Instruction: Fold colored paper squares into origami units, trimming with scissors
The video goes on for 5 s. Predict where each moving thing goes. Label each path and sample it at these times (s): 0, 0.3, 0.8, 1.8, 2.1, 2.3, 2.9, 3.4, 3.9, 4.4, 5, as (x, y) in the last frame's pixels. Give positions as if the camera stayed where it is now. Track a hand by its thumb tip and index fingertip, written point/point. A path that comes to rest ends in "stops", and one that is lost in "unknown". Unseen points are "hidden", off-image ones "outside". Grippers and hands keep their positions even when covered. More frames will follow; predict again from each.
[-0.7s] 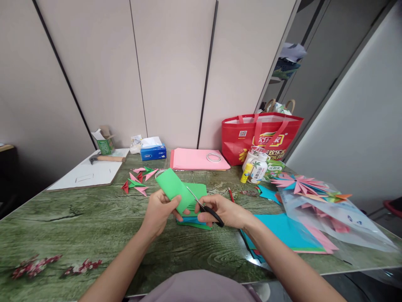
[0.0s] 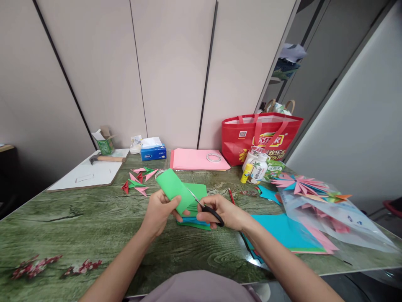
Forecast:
green paper square: (175, 190) (174, 190) (177, 187) (183, 192) (184, 192) (184, 192) (183, 193) (187, 195) (188, 196) (191, 197) (195, 200)
black-handled scissors: (204, 207) (208, 201) (250, 198) (255, 200) stops
left hand: (185, 197)/(182, 198) (185, 196)/(182, 196) (185, 196)/(183, 193) (185, 194)/(184, 192) (185, 195)/(183, 193) (185, 194)/(183, 192) (189, 198)/(187, 196) (184, 194)/(183, 190) (185, 195)/(183, 191) (188, 200)/(186, 187) (190, 205)/(189, 187)
right hand: (198, 221)/(205, 220) (202, 210)/(206, 209) (258, 201)/(253, 198) (196, 196)/(194, 190) (196, 196)/(193, 191) (196, 195)/(193, 190) (196, 197)/(192, 193) (196, 196)/(194, 192) (197, 195)/(195, 192) (200, 196)/(197, 194) (204, 198)/(200, 195)

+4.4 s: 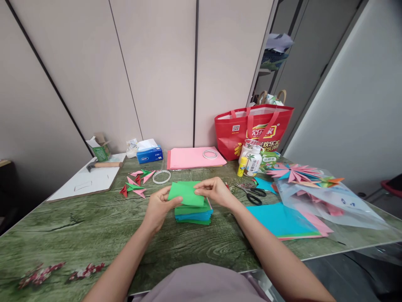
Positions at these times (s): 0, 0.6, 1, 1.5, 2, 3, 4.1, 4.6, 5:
left hand: (183, 198)/(181, 186) (185, 202)/(184, 186) (188, 208)/(192, 193) (188, 204)/(187, 188) (186, 203)/(185, 186) (185, 199)/(182, 182) (182, 202)/(180, 190) (182, 194)/(180, 188) (178, 190)/(171, 182)
right hand: (194, 194)/(193, 191) (198, 194)/(195, 192) (197, 195)/(193, 194) (191, 205)/(190, 182) (192, 203)/(190, 185) (203, 193)/(200, 175) (199, 193)/(194, 185) (196, 192)/(194, 180) (194, 187)/(189, 184)

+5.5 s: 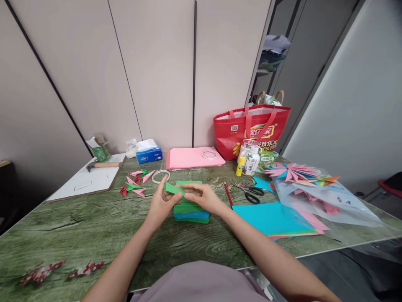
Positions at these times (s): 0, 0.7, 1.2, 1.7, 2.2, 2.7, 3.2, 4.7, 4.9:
green paper square: (175, 190) (182, 195) (187, 201) (189, 197) (187, 204) (187, 206) (187, 207) (188, 211) (188, 212)
left hand: (182, 193)/(168, 176) (179, 195)/(178, 184) (182, 200)/(186, 188) (189, 208)/(185, 183) (186, 199)/(186, 197) (184, 197)/(185, 194) (185, 198)/(184, 197) (186, 198)/(181, 206) (185, 198)/(180, 207)
right hand: (185, 196)/(179, 187) (190, 190)/(190, 184) (192, 187)/(193, 185) (191, 192)/(191, 178) (188, 196)/(187, 185) (188, 197)/(188, 188) (188, 198)/(188, 190) (189, 201)/(191, 193) (189, 202)/(191, 195)

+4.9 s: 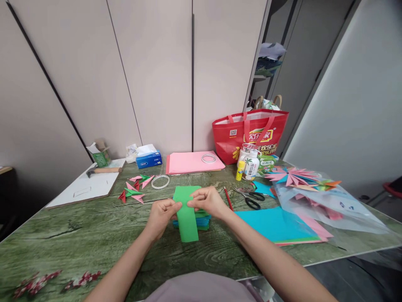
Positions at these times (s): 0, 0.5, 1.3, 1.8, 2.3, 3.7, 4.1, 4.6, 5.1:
green paper square: (187, 219) (187, 222) (188, 214) (187, 215) (186, 210) (186, 206) (186, 204) (188, 216) (189, 226)
left hand: (184, 205)/(179, 214) (180, 202)/(179, 214) (190, 210)/(191, 215) (191, 212)/(192, 215) (187, 205)/(190, 209) (191, 216)/(192, 214) (185, 206)/(184, 217) (190, 212)/(177, 225) (193, 222)/(184, 233)
right hand: (188, 209)/(190, 201) (188, 210)/(189, 202) (191, 203)/(193, 196) (190, 204)/(192, 197) (191, 208)/(192, 201) (191, 211)/(194, 202) (191, 209)/(195, 202) (188, 211)/(188, 197) (188, 217)/(183, 210)

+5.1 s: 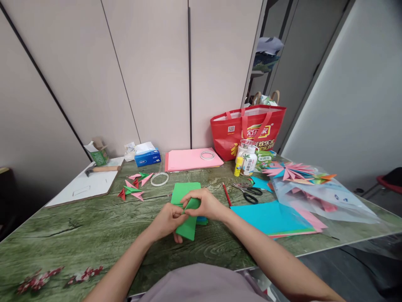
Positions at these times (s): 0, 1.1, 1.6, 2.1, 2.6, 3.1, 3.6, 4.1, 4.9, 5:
green paper square: (188, 221) (189, 222) (187, 211) (191, 208) (197, 184) (186, 192) (184, 193) (186, 197) stops
left hand: (192, 217)/(184, 228) (191, 214)/(181, 224) (187, 205)/(180, 217) (186, 207)/(181, 217) (177, 198)/(180, 196) (179, 197)/(175, 189) (179, 198)/(179, 190) (184, 205)/(181, 187) (181, 199)/(181, 186) (181, 200)/(182, 189)
right hand: (187, 212)/(182, 205) (189, 205)/(186, 203) (197, 183)/(195, 181) (193, 189)/(194, 189) (205, 175)/(206, 176) (192, 190)/(191, 190) (191, 195)/(189, 189) (187, 208)/(184, 193) (187, 209)/(185, 198) (186, 210)/(184, 199)

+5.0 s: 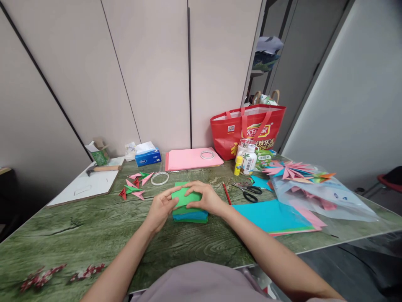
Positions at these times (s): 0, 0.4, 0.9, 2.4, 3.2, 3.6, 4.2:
green paper square: (185, 197) (182, 200) (182, 194) (190, 186) (183, 188) stops
left hand: (181, 199)/(182, 187) (182, 200)/(183, 187) (185, 199)/(173, 179) (178, 198)/(183, 185) (182, 197)/(165, 176) (183, 199)/(181, 193) (181, 196)/(180, 193)
right hand: (186, 209)/(184, 197) (185, 212)/(188, 202) (186, 209)/(182, 189) (196, 192)/(192, 182) (190, 204)/(184, 188) (183, 205)/(185, 193) (181, 208)/(184, 193)

